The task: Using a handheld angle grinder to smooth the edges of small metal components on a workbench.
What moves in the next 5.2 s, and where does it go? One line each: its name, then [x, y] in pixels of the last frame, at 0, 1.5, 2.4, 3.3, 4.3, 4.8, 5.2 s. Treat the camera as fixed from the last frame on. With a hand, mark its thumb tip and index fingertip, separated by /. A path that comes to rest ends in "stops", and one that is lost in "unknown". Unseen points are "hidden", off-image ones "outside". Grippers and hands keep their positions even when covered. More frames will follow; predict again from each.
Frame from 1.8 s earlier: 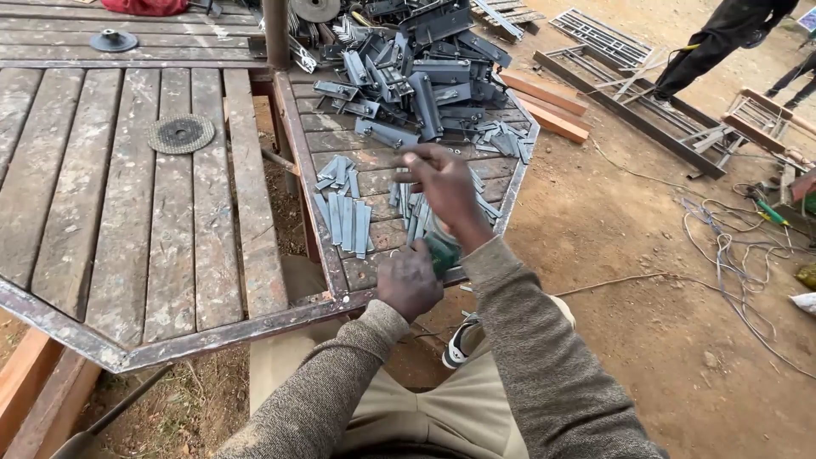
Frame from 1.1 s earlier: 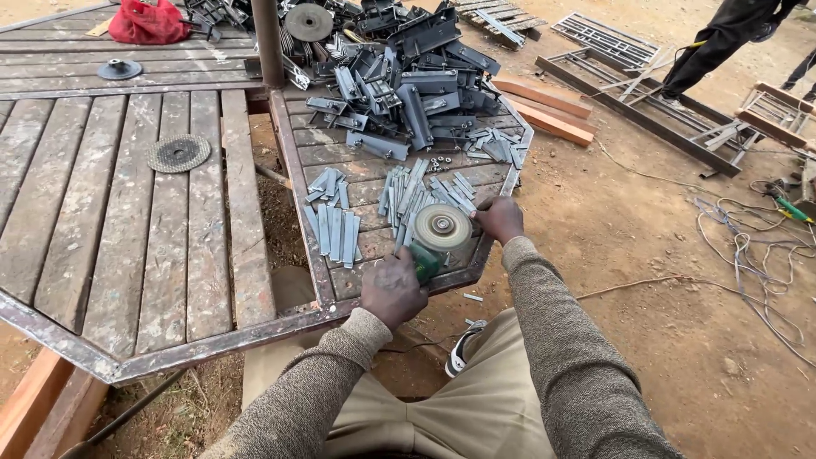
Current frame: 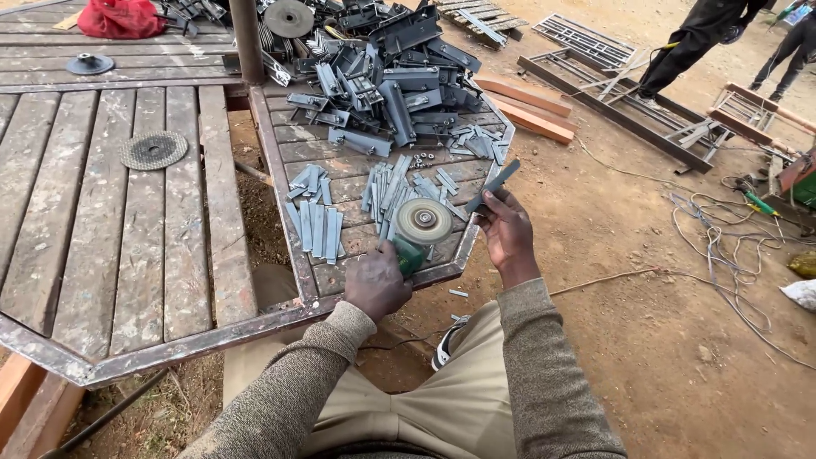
long flat gray metal strip: [492, 186] [479, 245] [493, 250] [469, 246] [474, 245] [457, 248] [479, 244]
right hand: [485, 194]/[489, 193] [463, 239]/[464, 242] [484, 242]/[487, 245] [456, 237]/[450, 227] [457, 229]/[452, 227] [443, 241]/[443, 233] [468, 235]/[464, 241]

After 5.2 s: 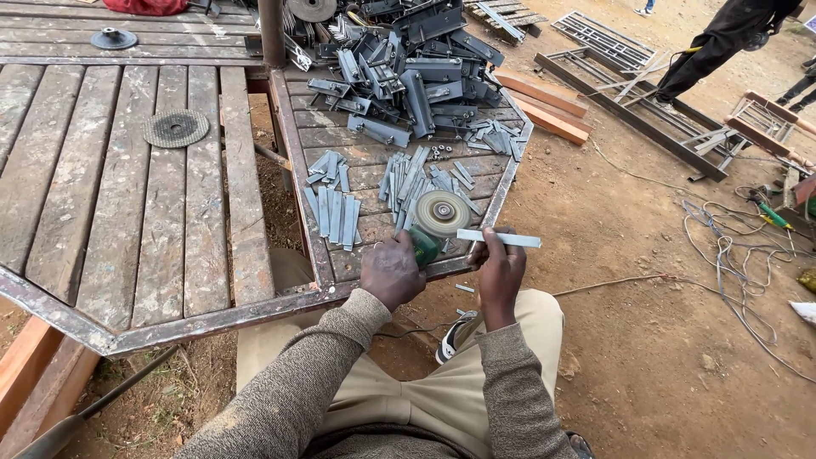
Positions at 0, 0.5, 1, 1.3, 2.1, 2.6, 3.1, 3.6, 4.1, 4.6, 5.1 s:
long flat gray metal strip: [498, 238] [483, 244] [478, 259] [484, 238] [491, 243] [480, 235] [477, 231] [478, 228] [481, 216] [481, 213] [476, 205]
right hand: [488, 229]/[483, 235] [475, 232]/[468, 240] [476, 243]/[466, 259] [489, 235]/[474, 243] [487, 244]/[484, 241] [484, 236]/[479, 231] [472, 234]/[476, 230] [475, 229]/[478, 233] [485, 217]/[481, 218] [483, 213]/[487, 216] [480, 201]/[478, 201]

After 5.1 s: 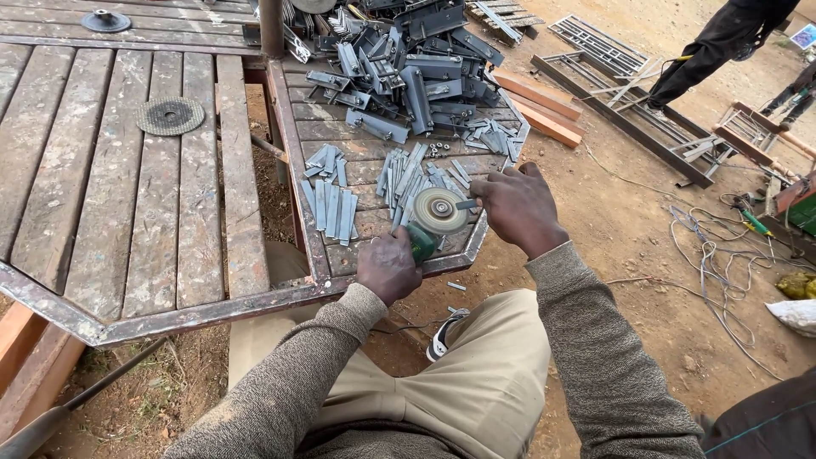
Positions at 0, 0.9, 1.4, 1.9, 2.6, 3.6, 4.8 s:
long flat gray metal strip: [473, 203] [475, 196] [476, 212] [492, 212] [485, 206] [487, 231] [495, 225]
right hand: [478, 199]/[475, 200] [477, 211]/[479, 204] [479, 219]/[479, 211] [487, 218]/[494, 217] [488, 212]/[486, 205] [495, 238]/[490, 231] [497, 224]/[493, 223]

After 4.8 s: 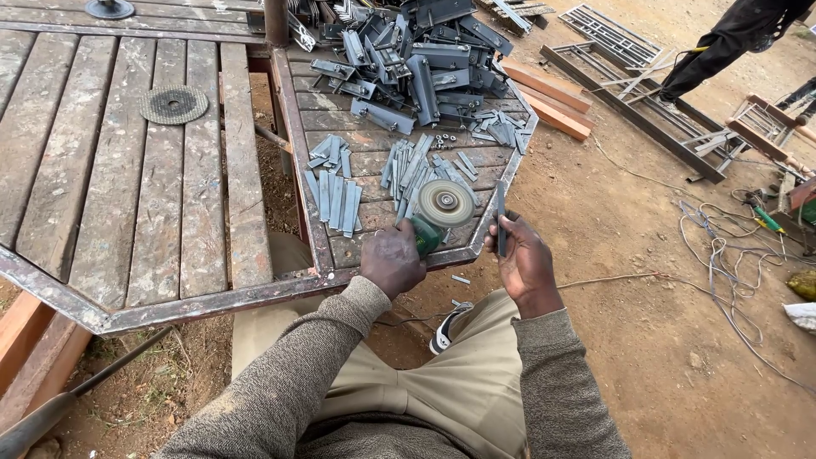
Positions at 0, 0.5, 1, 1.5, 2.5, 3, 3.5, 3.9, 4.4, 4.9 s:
long flat gray metal strip: [501, 218] [493, 228] [507, 238] [502, 231] [497, 223] [493, 224] [403, 220] [348, 217] [354, 211] [354, 211]
left hand: [426, 264]/[402, 237] [427, 265]/[403, 239] [427, 265]/[403, 238] [426, 264]/[403, 237] [426, 264]/[402, 238] [426, 263]/[400, 235] [424, 255]/[407, 239] [417, 250]/[411, 246] [424, 265]/[403, 235] [424, 267]/[403, 237]
right hand: [503, 217]/[499, 216] [482, 219]/[492, 226] [499, 230]/[506, 235] [498, 227]/[503, 227] [486, 214]/[487, 216] [482, 222]/[496, 207] [375, 205]/[367, 200] [351, 202]/[345, 199] [473, 151]/[465, 142] [470, 196]/[472, 194]

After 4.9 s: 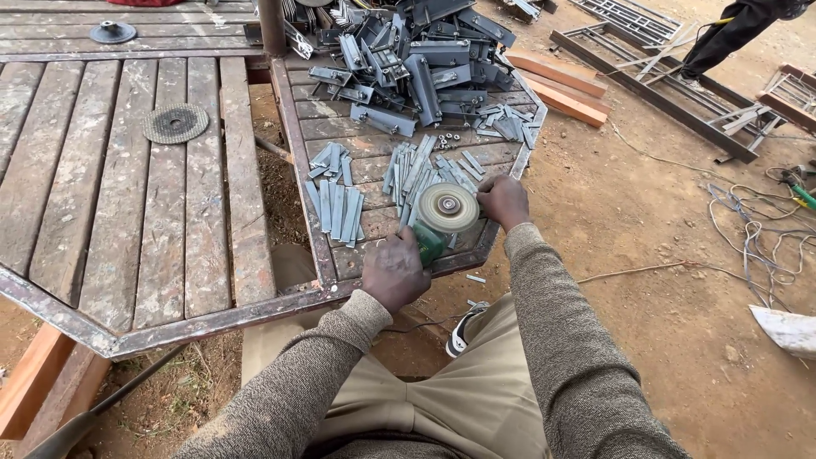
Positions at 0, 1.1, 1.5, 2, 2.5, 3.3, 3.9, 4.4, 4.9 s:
short flat gray metal strip: hidden [485, 215] [476, 232] [482, 228] [494, 246] [484, 236] [487, 232] [492, 223] [483, 228]
right hand: [477, 195]/[480, 193] [490, 217]/[486, 208] [481, 240]/[477, 231] [482, 235]/[485, 225] [491, 249]/[488, 241] [487, 242]/[490, 240] [489, 234]/[490, 231] [489, 220]/[490, 218] [489, 228]/[483, 220]

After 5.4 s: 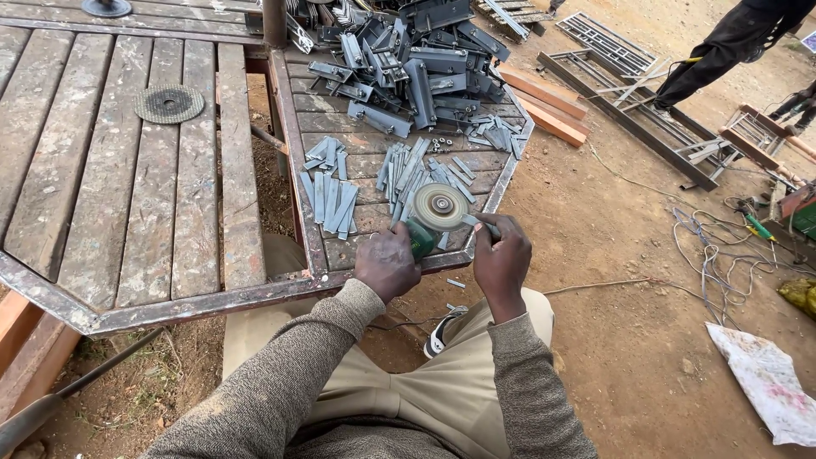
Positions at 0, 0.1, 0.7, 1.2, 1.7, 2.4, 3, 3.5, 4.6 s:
short flat gray metal strip: [478, 223] [477, 223] [466, 232] [480, 220] [488, 226] [493, 230] [474, 233] stops
right hand: [481, 226]/[477, 217] [481, 225]/[477, 216] [463, 234]/[459, 227] [475, 219]/[477, 220] [487, 229]/[489, 226] [490, 227]/[497, 228] [472, 236]/[473, 241] [480, 234]/[480, 241] [473, 236]/[472, 251]

